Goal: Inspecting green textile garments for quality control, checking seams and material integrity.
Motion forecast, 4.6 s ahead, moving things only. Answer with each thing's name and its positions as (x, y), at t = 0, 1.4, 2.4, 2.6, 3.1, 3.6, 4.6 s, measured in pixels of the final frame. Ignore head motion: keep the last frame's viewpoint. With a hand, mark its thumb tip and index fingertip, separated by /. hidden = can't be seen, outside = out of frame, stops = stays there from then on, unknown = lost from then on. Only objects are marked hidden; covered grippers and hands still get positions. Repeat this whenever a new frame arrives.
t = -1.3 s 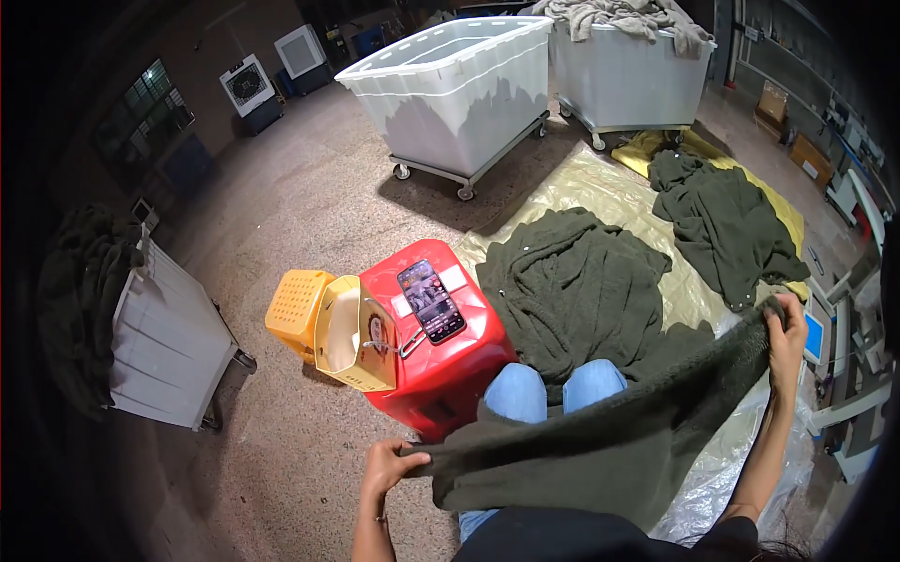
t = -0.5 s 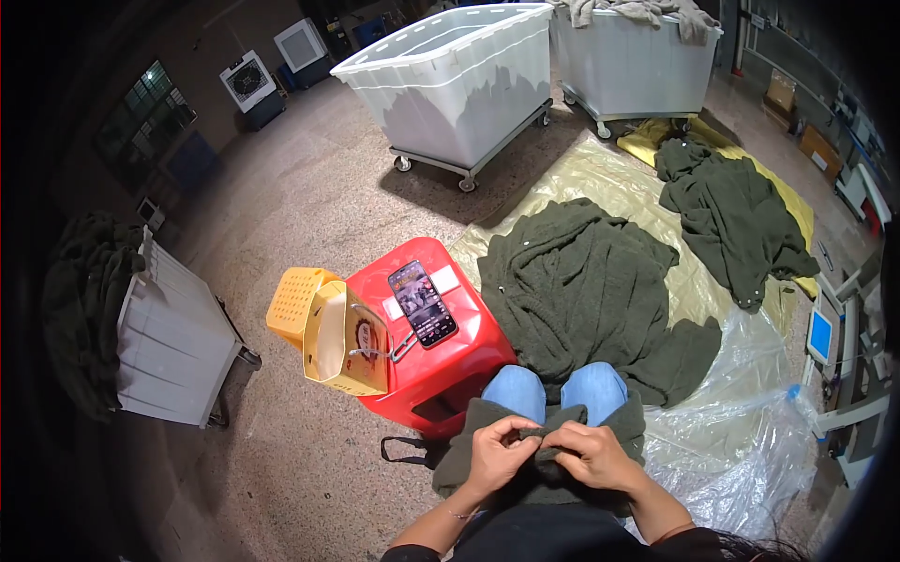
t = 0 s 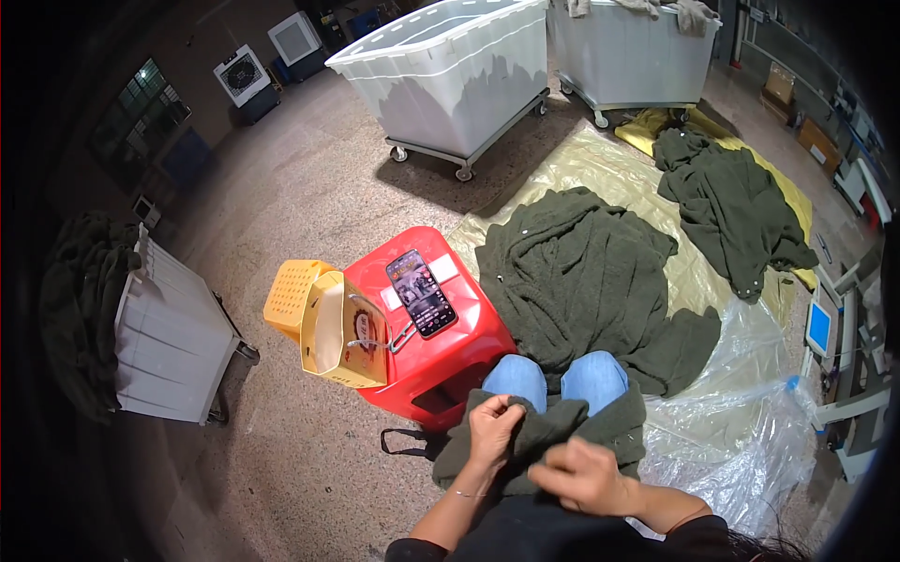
left hand: (528, 407)/(528, 403) (501, 425)/(507, 418) (515, 432)/(514, 422) (522, 432)/(517, 424) (513, 432)/(515, 427) (525, 434)/(532, 413) (535, 444)/(538, 435)
right hand: (552, 483)/(538, 475) (527, 439)/(520, 427) (536, 441)/(540, 435) (539, 441)/(539, 431) (536, 441)/(539, 432) (536, 438)/(543, 424) (546, 412)/(548, 411)

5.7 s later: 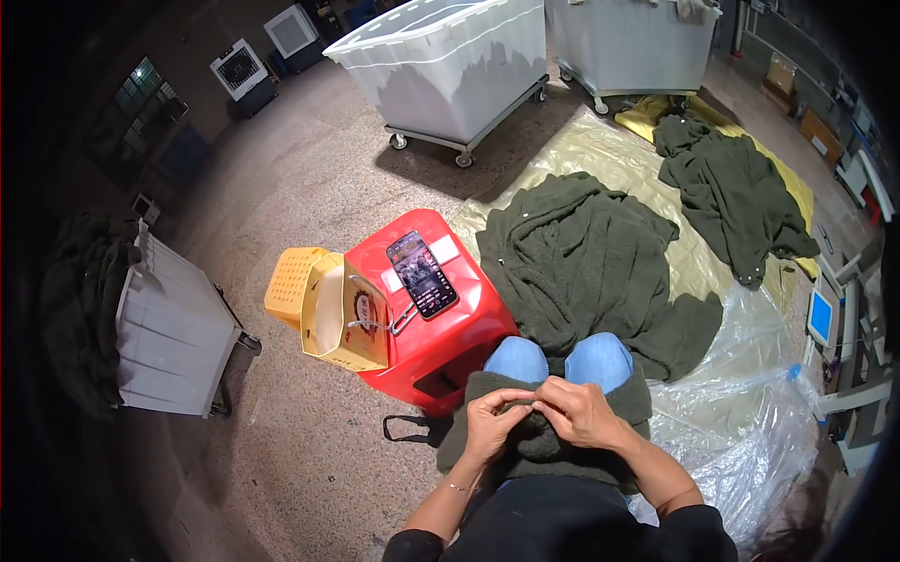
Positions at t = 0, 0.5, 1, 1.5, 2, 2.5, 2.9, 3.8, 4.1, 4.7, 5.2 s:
dark green knit garment: (541, 431) (539, 434) (561, 422) (551, 432) (541, 430) (539, 435) (537, 438) (544, 430) stops
left hand: (529, 407)/(531, 395) (521, 405)/(524, 393) (478, 389)/(485, 387) (520, 395)/(522, 390) (524, 403)/(521, 390) (522, 403)/(522, 394) (521, 401)/(526, 396) (534, 417)/(534, 403) (476, 399)/(478, 397) (474, 396)/(472, 387) (496, 392)/(501, 385)
right hand: (538, 405)/(545, 401) (535, 416)/(537, 404) (627, 378)/(619, 359) (552, 420)/(545, 409) (543, 416)/(540, 407) (546, 416)/(538, 404) (544, 419)/(537, 410) (553, 409)/(548, 399) (590, 371)/(587, 363) (620, 384)/(624, 372) (602, 406)/(594, 395)

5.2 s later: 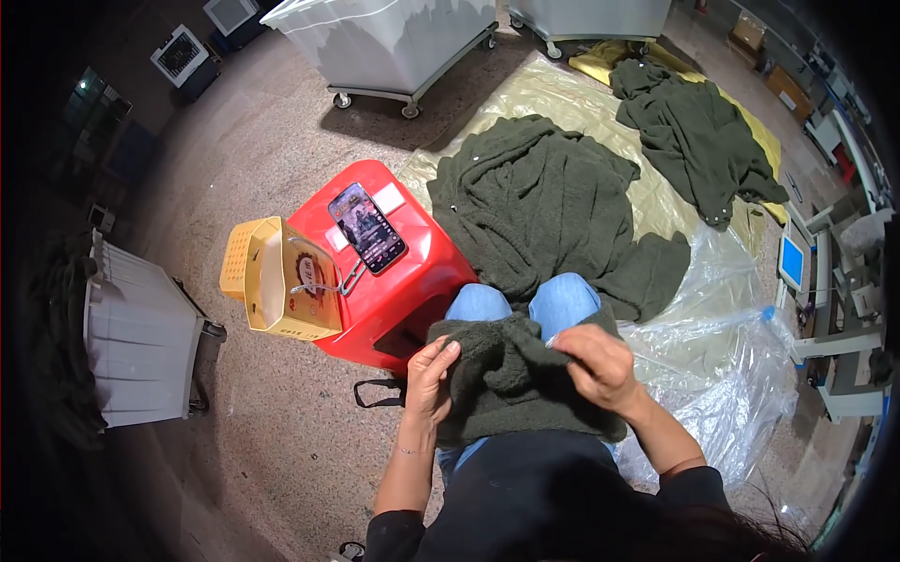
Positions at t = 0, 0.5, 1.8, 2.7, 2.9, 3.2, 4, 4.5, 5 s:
left hand: (458, 347)/(463, 338) (464, 354)/(468, 344) (448, 373)/(447, 370) (484, 373)/(482, 363) (486, 372)/(486, 360) (478, 363)/(478, 356) (479, 353)/(483, 344) (488, 368)/(484, 356) (491, 375)/(489, 372)
right hand: (574, 354)/(564, 342) (507, 364)/(496, 355) (577, 346)/(570, 333) (490, 373)/(503, 368) (495, 374)/(505, 369) (527, 365)/(532, 346) (521, 374)/(514, 363) (511, 370)/(501, 357) (512, 385)/(515, 376)

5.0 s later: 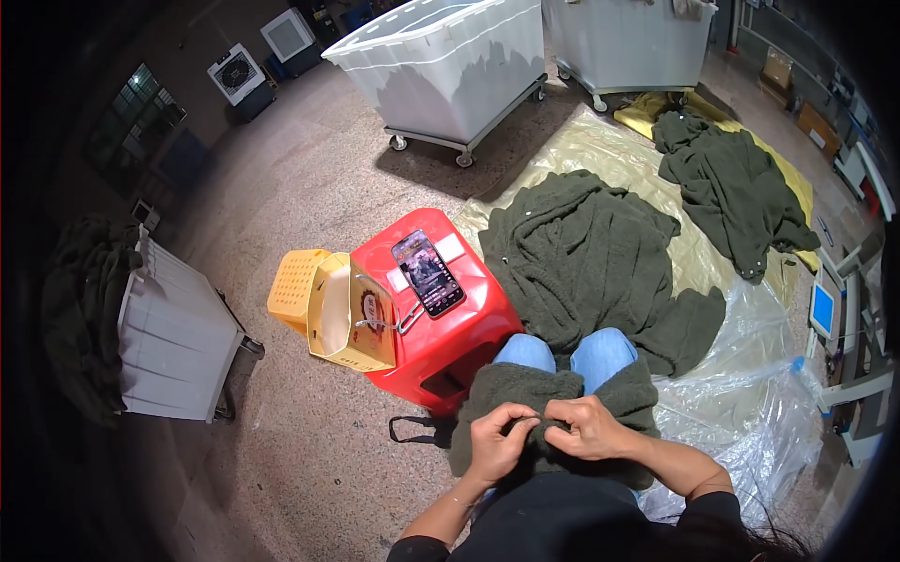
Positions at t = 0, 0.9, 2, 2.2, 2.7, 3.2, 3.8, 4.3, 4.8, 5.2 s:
dark green knit garment: (548, 421) (552, 424) (554, 419) (558, 418) (565, 420) (572, 420) (550, 421) (563, 406) stops
left hand: (533, 419)/(532, 416) (477, 411)/(474, 408) (506, 394)/(507, 387) (470, 386)/(466, 379) (506, 397)/(500, 389) (515, 401)/(518, 393) (533, 423)/(534, 418) (525, 416)/(522, 408) (531, 425)/(526, 422) (527, 430)/(522, 428)
right hand: (552, 429)/(556, 421) (593, 376)/(600, 366) (574, 409)/(577, 397) (601, 404)/(604, 394) (610, 394)/(604, 384) (555, 421)/(551, 411) (559, 426)/(547, 414) (551, 423)/(553, 418) (551, 437)/(552, 429) (548, 440)/(544, 428)

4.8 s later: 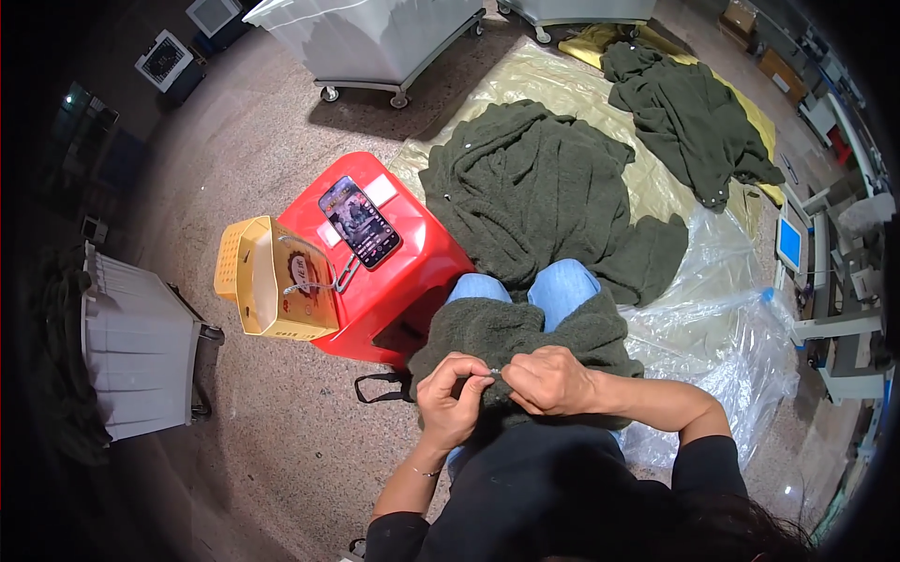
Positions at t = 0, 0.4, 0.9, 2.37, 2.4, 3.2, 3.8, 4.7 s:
dark green knit garment: (520, 358) (508, 348) (522, 341) (724, 73) (733, 89) (710, 110) stops
dark green knit garment: (650, 259) (650, 259) (650, 259) (650, 259) (650, 259) (639, 263) (632, 315) (666, 266)
left hand: (491, 374)/(485, 371) (488, 379)/(481, 379) (494, 385)/(487, 386) (470, 361)/(470, 352) (473, 360)/(473, 351) (497, 339)/(495, 333) (517, 356)/(516, 352) (583, 344)/(586, 339)
right hand: (515, 384)/(514, 376) (512, 387)/(506, 376) (507, 394)/(516, 381) (658, 193)/(658, 184) (643, 228)/(643, 220) (621, 285)/(622, 277) (615, 354)/(626, 341) (708, 257)/(696, 247)

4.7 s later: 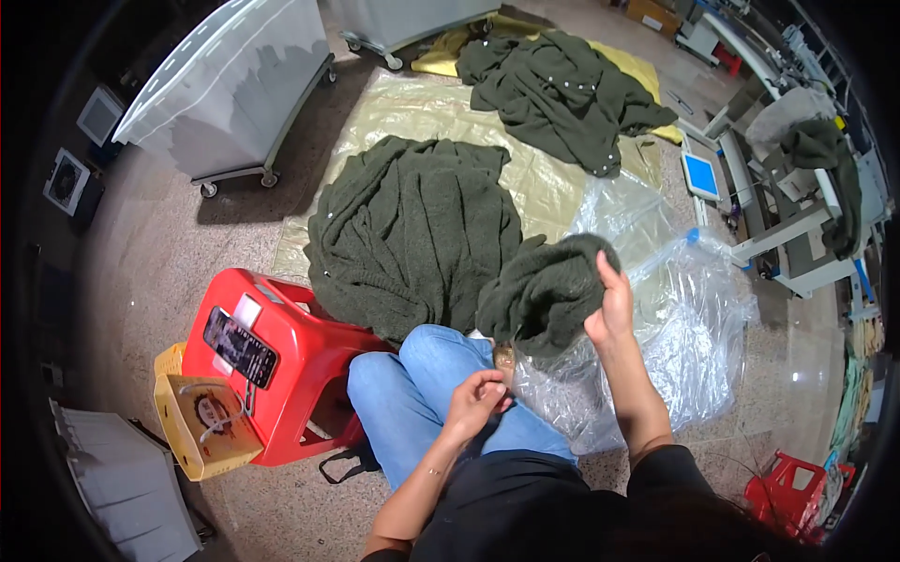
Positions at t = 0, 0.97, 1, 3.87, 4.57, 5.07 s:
dark green knit garment: (546, 292) (624, 384) (624, 371) (513, 442) (454, 447) (446, 440)
left hand: (499, 383)/(501, 375) (545, 366)/(566, 330) (538, 352)/(545, 323) (358, 548)/(348, 538) (350, 489)/(348, 490) (428, 443)/(430, 428)
right hand: (600, 253)/(584, 246) (730, 295)/(707, 265) (721, 258)/(704, 240) unknown

